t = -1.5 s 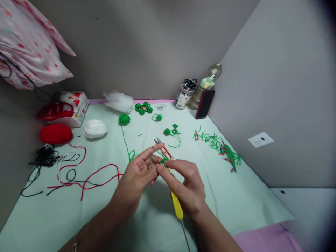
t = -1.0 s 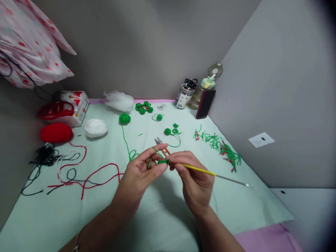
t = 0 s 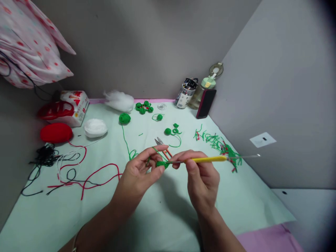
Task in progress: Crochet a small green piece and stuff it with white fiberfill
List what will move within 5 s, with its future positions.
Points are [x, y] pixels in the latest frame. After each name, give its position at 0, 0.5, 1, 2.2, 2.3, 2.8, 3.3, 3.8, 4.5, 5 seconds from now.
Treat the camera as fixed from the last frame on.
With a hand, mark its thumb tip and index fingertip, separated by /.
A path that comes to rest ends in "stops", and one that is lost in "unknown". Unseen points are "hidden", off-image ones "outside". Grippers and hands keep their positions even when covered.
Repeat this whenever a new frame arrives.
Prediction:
yellow-handled crochet hook: [211, 160] [193, 197] [183, 195] [181, 204] [217, 179] [197, 188] [201, 151] [179, 203] [197, 193] [202, 151]
small green crochet piece: [163, 165] [164, 168] [161, 162] [167, 164] [165, 164] [166, 171] [170, 167] [164, 163] [167, 174] [171, 167]
right hand: [188, 157]/[179, 160] [175, 170]/[166, 166] [170, 167]/[162, 166] [171, 172]/[160, 168] [184, 168]/[175, 164] [176, 168]/[169, 163] [188, 152]/[180, 156] [168, 172]/[157, 170] [177, 168]/[166, 166] [188, 153]/[180, 158]

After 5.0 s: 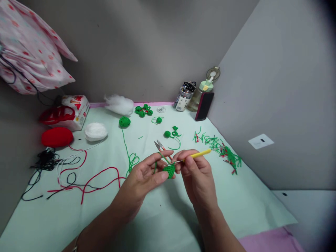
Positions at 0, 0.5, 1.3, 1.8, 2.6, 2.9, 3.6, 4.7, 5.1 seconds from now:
yellow-handled crochet hook: [200, 154] [205, 155] [203, 165] [208, 162] [179, 203] [209, 162] [199, 162] [204, 164] [208, 175]
small green crochet piece: [170, 170] [163, 167] [165, 170] [160, 165] [160, 167] [165, 170] [164, 167] [164, 170] [161, 166]
left hand: [171, 169]/[172, 152] [167, 166]/[167, 150] [167, 165]/[165, 145] [164, 161]/[164, 147] [167, 164]/[163, 145] [165, 164]/[165, 145] [169, 165]/[168, 149] [167, 167]/[166, 147] [164, 160]/[167, 150]
right hand: [186, 156]/[178, 160] [190, 157]/[180, 161] [182, 162]/[174, 163] [185, 161]/[179, 161] [171, 175]/[158, 170] [188, 161]/[178, 164] [179, 160]/[173, 160] [184, 162]/[175, 164] [181, 166]/[174, 161]

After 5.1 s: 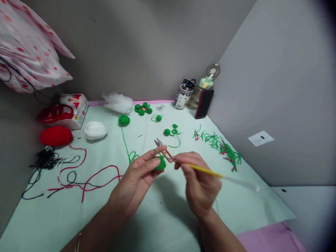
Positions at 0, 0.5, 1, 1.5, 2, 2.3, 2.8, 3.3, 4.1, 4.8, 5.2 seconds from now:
yellow-handled crochet hook: [208, 172] [198, 150] [212, 165] [199, 201] [204, 165] [206, 156] [198, 185] [197, 151] [214, 161] [197, 158] [199, 150]
small green crochet piece: [161, 164] [167, 167] [160, 165] [161, 165] [162, 165] [161, 163] [164, 169] [165, 166] [162, 162] [166, 168] [164, 165]
left hand: [164, 157]/[167, 147] [167, 164]/[168, 149] [164, 164]/[165, 149] [167, 164]/[160, 142] [166, 161]/[165, 145] [164, 159]/[163, 143] [165, 158]/[168, 148] [166, 162]/[167, 149] [163, 159]/[163, 143] [169, 163]/[168, 149] [166, 163]/[166, 149]
right hand: [181, 163]/[173, 158] [186, 151]/[179, 156] [187, 164]/[177, 163] [170, 174]/[162, 167] [180, 160]/[171, 161] [190, 155]/[182, 159] [174, 167]/[168, 163] [184, 152]/[177, 156] [189, 159]/[180, 159] [179, 157]/[172, 157] [186, 152]/[177, 157]

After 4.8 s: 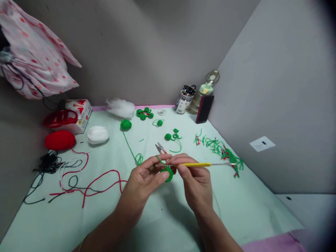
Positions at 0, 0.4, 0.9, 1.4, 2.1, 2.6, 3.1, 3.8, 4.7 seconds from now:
yellow-handled crochet hook: [198, 165] [200, 156] [189, 202] [201, 171] [198, 157] [187, 202] [200, 172] [198, 157] [206, 161]
small green crochet piece: [168, 174] [165, 171] [161, 170] [164, 169] [167, 172] [162, 170] [168, 175] [168, 173] [162, 171]
left hand: [170, 169]/[169, 154] [168, 169]/[168, 154] [169, 170]/[163, 152] [169, 168]/[166, 149] [167, 167]/[169, 156] [168, 168]/[162, 150] [170, 170]/[167, 151] [171, 170]/[170, 154] [165, 171]/[165, 154]
right hand: [180, 163]/[174, 163] [188, 158]/[179, 163] [172, 178]/[161, 172] [176, 166]/[169, 166] [186, 158]/[177, 160] [171, 177]/[161, 173] [174, 169]/[167, 166] [186, 158]/[179, 162] [187, 163]/[178, 165]

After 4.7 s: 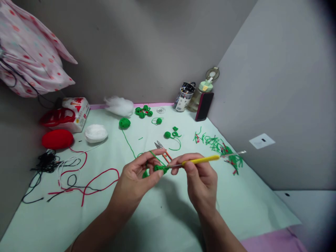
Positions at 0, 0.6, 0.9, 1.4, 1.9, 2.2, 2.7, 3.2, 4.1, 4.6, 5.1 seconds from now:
yellow-handled crochet hook: [205, 159] [217, 165] [202, 160] [200, 158] [208, 166] [185, 211] [200, 185] [201, 163] [215, 175] [192, 191] [199, 156]
small green crochet piece: [161, 169] [161, 165] [164, 170] [164, 170] [159, 167] [169, 169] [162, 166] [166, 168] [161, 166] [166, 176] [169, 168]
left hand: [164, 168]/[164, 152] [164, 160]/[165, 147] [166, 165]/[166, 149] [166, 165]/[165, 148] [163, 166]/[162, 149] [170, 166]/[168, 150] [169, 167]/[164, 148] [169, 166]/[169, 151] [165, 162]/[168, 150] [168, 164]/[169, 153] [168, 165]/[169, 152]
right hand: [186, 161]/[177, 163] [192, 162]/[182, 161] [183, 159]/[175, 160] [182, 158]/[174, 160] [183, 165]/[175, 165] [172, 174]/[160, 173] [171, 170]/[164, 166] [179, 161]/[174, 161] [185, 167]/[176, 166] [174, 170]/[164, 168] [182, 156]/[175, 158]

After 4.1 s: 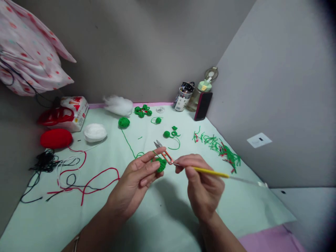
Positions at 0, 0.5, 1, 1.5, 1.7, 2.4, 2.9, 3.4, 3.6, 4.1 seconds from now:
yellow-handled crochet hook: [214, 173] [191, 189] [198, 155] [204, 159] [203, 191] [209, 164] [203, 159] [200, 155] [191, 153] [180, 203]
small green crochet piece: [161, 165] [166, 174] [169, 167] [164, 167] [160, 166] [163, 168] [164, 170] [164, 174] [164, 177] [158, 167]
left hand: [165, 160]/[167, 149] [167, 162]/[169, 152] [168, 164]/[169, 151] [165, 165]/[165, 150] [162, 164]/[164, 151] [164, 162]/[164, 147] [165, 165]/[166, 150] [170, 172]/[172, 150] [170, 177]/[174, 155] [166, 161]/[164, 147]
right hand: [185, 165]/[176, 164] [173, 168]/[164, 166] [182, 155]/[175, 157] [184, 159]/[176, 162] [173, 173]/[164, 176] [184, 161]/[176, 163] [183, 161]/[175, 165] [187, 157]/[180, 162] [184, 155]/[179, 161] [169, 170]/[163, 165]

